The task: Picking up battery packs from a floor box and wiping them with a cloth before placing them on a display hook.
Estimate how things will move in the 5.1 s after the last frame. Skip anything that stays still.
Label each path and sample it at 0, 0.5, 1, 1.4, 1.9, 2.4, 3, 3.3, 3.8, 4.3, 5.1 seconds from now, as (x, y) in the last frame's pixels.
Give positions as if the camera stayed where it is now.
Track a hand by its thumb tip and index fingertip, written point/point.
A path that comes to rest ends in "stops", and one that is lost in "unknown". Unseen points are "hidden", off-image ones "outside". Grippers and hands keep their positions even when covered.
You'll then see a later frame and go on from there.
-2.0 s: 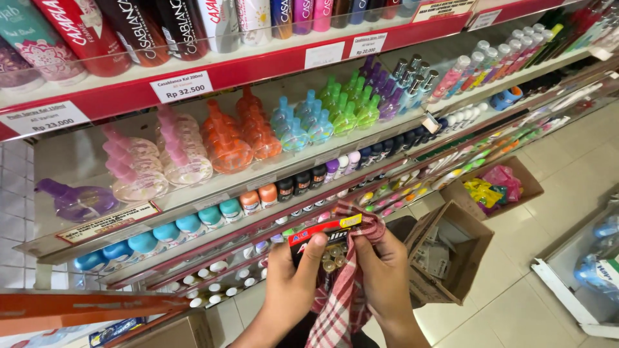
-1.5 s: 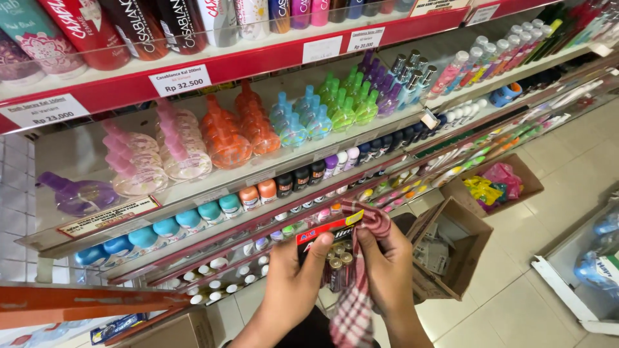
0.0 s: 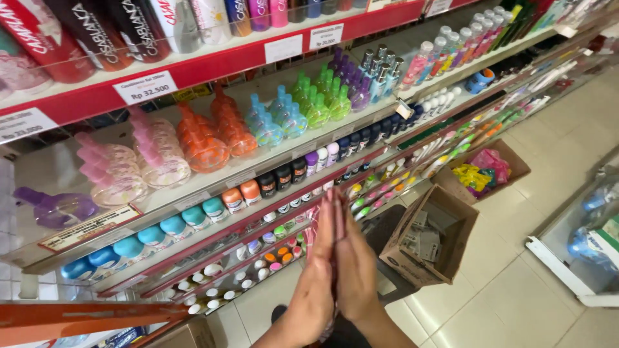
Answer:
alkaline battery pack: hidden (316, 207) hidden hidden hidden (457, 172) (451, 173) (449, 174) (443, 175) (464, 194) (463, 197)
red plaid cloth: (335, 253) (348, 220) (385, 180) (435, 172) (464, 170) (472, 206) (478, 222) (471, 223) (455, 224) (485, 228) (480, 225)
left hand: (316, 254)/(323, 208) (289, 200)/(299, 167) (331, 186)/(345, 158) (395, 169)/(395, 137) (428, 165)/(426, 138) (443, 145)/(438, 122) (460, 160)/(433, 126) (458, 160)/(433, 126) (451, 144)/(453, 129) (458, 165)/(448, 191) (453, 162)/(460, 183)
right hand: (338, 246)/(332, 204) (333, 282)/(329, 234) (390, 243)/(368, 194) (447, 226)/(413, 194) (478, 221)/(445, 194) (477, 204)/(482, 185) (471, 197)/(487, 160) (471, 193)/(484, 161) (472, 188)/(463, 176) (479, 180)/(489, 169) (468, 183)/(478, 172)

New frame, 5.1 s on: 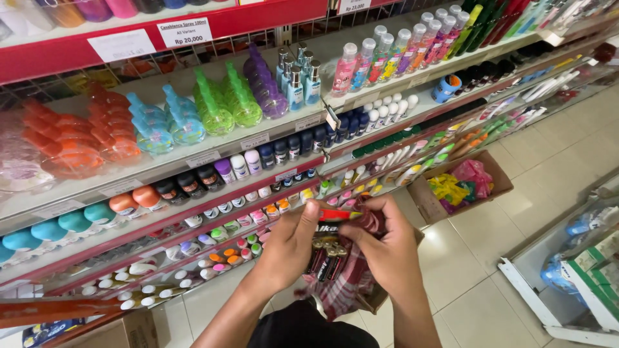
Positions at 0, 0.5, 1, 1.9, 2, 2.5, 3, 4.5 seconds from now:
alkaline battery pack: (331, 242) (337, 253) (325, 232) hidden hidden hidden (337, 199) (337, 215)
red plaid cloth: (348, 276) (354, 287) (329, 288) (320, 253) (325, 247) (301, 258) (345, 269) (353, 267)
left hand: (313, 203)/(333, 224) (329, 216)/(327, 241) (279, 205)/(313, 197) (313, 212)/(333, 189) (308, 213)/(331, 199) (311, 222)/(314, 190) (339, 226)/(327, 192) (340, 224)/(299, 175)
right hand: (346, 223)/(359, 212) (358, 209)/(362, 217) (357, 260)/(343, 242) (319, 222)/(338, 166) (340, 204)/(361, 155) (300, 250)/(317, 199) (362, 218)/(358, 201) (366, 217)/(368, 186)

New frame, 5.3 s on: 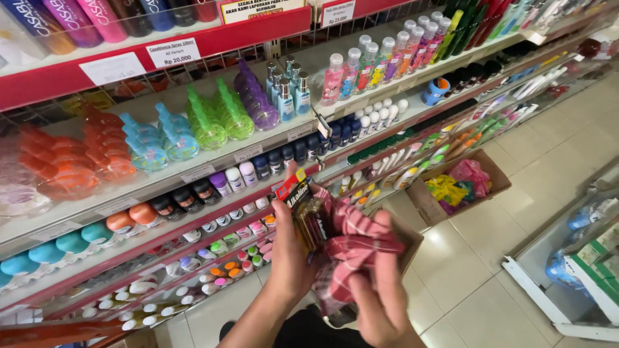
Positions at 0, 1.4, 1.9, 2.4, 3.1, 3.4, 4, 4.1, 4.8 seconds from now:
alkaline battery pack: (306, 217) (285, 233) (256, 244) outside hidden hidden hidden hidden outside
red plaid cloth: (350, 246) (339, 270) hidden hidden hidden hidden hidden hidden hidden
left hand: (272, 203)/(296, 167) (256, 214)/(295, 209) (229, 242)/(211, 222) outside unknown
right hand: (361, 269)/(376, 219) (338, 310)/(355, 279) (294, 253)/(291, 237) unknown

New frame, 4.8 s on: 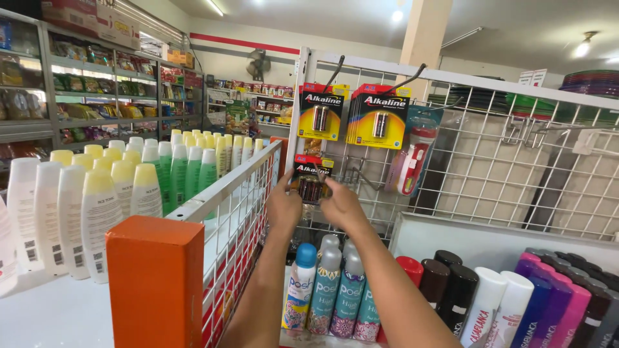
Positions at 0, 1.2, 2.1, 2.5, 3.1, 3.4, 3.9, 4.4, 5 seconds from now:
left hand: (291, 192)/(289, 168) outside outside outside outside outside outside outside outside
right hand: (322, 201)/(323, 179) outside outside outside outside outside outside unknown

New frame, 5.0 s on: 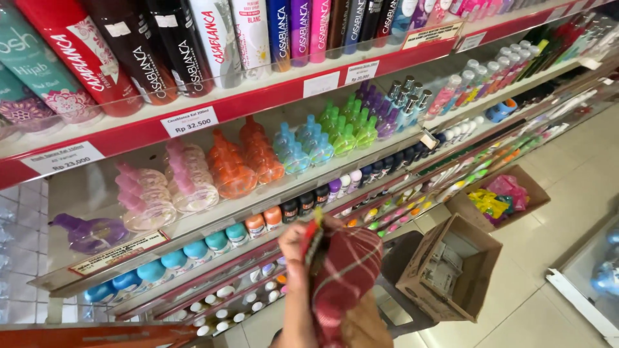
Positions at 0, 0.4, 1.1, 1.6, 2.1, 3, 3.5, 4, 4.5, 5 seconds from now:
red plaid cloth: (344, 273) (339, 282) (341, 295) (363, 289) (371, 287) (368, 322) (358, 324) (356, 330) (351, 344) (361, 325)
alkaline battery pack: (313, 246) (318, 260) (312, 264) (337, 286) (353, 290) (346, 288) (323, 284) (317, 274) (324, 272) (326, 275)
left hand: (297, 270)/(312, 233) (282, 265)/(310, 241) (277, 267)/(312, 234) (326, 277)/(350, 287) (333, 280)/(347, 283) (318, 269)/(346, 270) (304, 264)/(329, 262) (294, 274)/(287, 230) (300, 265)/(324, 252) (330, 319)/(344, 240)
right hand: (356, 303)/(358, 264) (338, 319)/(341, 278) (324, 312)/(331, 301) (350, 271)/(353, 260) (374, 246)/(375, 236) (361, 284)/(369, 274) (356, 286)/(364, 276) (355, 313)/(361, 300) (353, 320)/(351, 307) (361, 331)/(363, 300)

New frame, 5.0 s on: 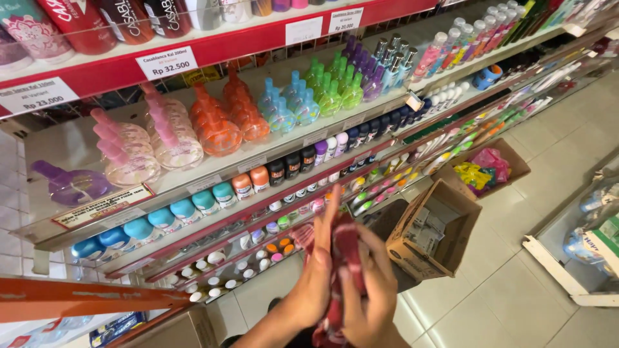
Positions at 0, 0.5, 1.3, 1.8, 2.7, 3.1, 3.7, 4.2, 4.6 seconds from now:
red plaid cloth: (342, 266) (335, 257) (363, 219) (374, 204) (433, 179) (498, 181) (562, 145) (523, 202) (504, 204)
alkaline battery pack: (309, 223) (310, 221) (373, 243) (388, 215) (408, 179) (508, 191) (496, 148) (487, 193) (483, 206)
left hand: (311, 252)/(327, 190) (277, 238)/(294, 181) (348, 246)/(359, 216) (356, 232)/(356, 203) (409, 175)/(401, 149) (495, 205)/(502, 172) (489, 170)/(490, 141) (481, 193)/(479, 166) (487, 211)/(479, 190)
right hand: (342, 270)/(344, 241) (329, 273)/(327, 257) unknown

